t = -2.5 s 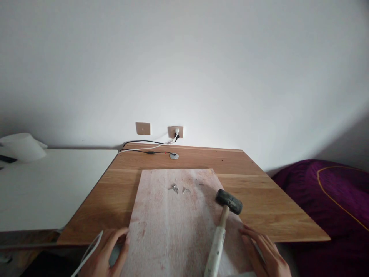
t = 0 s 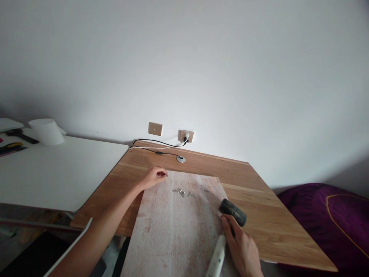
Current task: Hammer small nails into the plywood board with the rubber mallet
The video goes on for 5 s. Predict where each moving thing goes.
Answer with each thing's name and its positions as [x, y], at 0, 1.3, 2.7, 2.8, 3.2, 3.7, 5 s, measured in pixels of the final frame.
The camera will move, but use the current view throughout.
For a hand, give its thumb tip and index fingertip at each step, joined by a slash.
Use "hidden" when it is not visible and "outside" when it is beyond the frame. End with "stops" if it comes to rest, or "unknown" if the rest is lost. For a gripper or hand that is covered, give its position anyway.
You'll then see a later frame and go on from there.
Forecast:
rubber mallet with pale handle: [231, 215] [231, 215] [231, 215] [231, 215] [229, 215] [198, 167] [180, 169]
left hand: [165, 177]/[168, 177] [168, 182]/[175, 185] [161, 180]/[164, 181] [160, 180]/[165, 180] [160, 181]/[165, 181] [163, 180]/[165, 181] [167, 177]/[168, 179]
right hand: [224, 219]/[220, 219] [225, 220]/[220, 219] [225, 220]/[220, 219] [224, 220]/[220, 219] [227, 219]/[235, 222] [198, 171]/[198, 174] [184, 180]/[183, 173]

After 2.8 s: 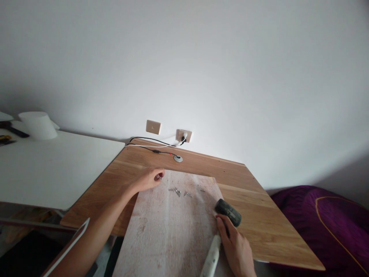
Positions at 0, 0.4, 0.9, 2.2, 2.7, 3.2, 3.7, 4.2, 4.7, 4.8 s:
rubber mallet with pale handle: [227, 215] [224, 215] [196, 166] [177, 169] [177, 168] [177, 169] [176, 168] [176, 168] [178, 162] [177, 160]
left hand: [157, 179]/[161, 179] [157, 180]/[161, 180] [159, 179]/[161, 180] [164, 176]/[165, 178] [165, 176]/[165, 177] [165, 176]/[163, 176] stops
right hand: [219, 220]/[215, 219] [223, 219]/[230, 222] [195, 170]/[194, 174] [180, 179]/[179, 172] [180, 179]/[180, 174] [181, 179]/[180, 175] [181, 179]/[180, 175] [181, 179]/[180, 176] [182, 171]/[181, 169] [181, 170]/[180, 168]

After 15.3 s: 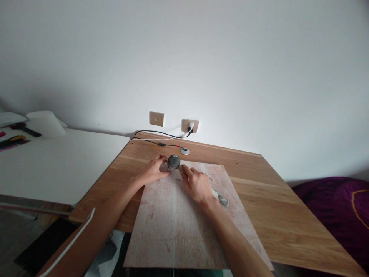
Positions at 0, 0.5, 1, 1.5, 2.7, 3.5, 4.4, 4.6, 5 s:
rubber mallet with pale handle: [175, 163] [178, 162] [176, 162] [175, 162] [174, 163] [184, 161] [185, 161] [183, 162] [188, 158]
left hand: [169, 172]/[169, 165] [168, 170]/[168, 169] [166, 170]/[167, 168] [166, 170]/[166, 168] [166, 170]/[167, 166] [180, 181]/[180, 183] [169, 162]/[174, 162] [171, 165]/[174, 163] [174, 167]/[176, 167]
right hand: [182, 173]/[181, 169] [184, 172]/[184, 169] [183, 172]/[183, 167] [181, 174]/[180, 168] [182, 174]/[180, 168] [189, 171]/[189, 170] [188, 171]/[190, 171] [188, 171]/[189, 171] [193, 168]/[193, 168]

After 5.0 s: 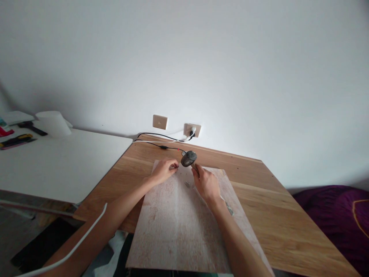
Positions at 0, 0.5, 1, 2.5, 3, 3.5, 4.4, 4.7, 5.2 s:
rubber mallet with pale handle: [190, 161] [188, 162] [188, 162] [184, 163] [183, 165] [186, 163] [183, 165] stops

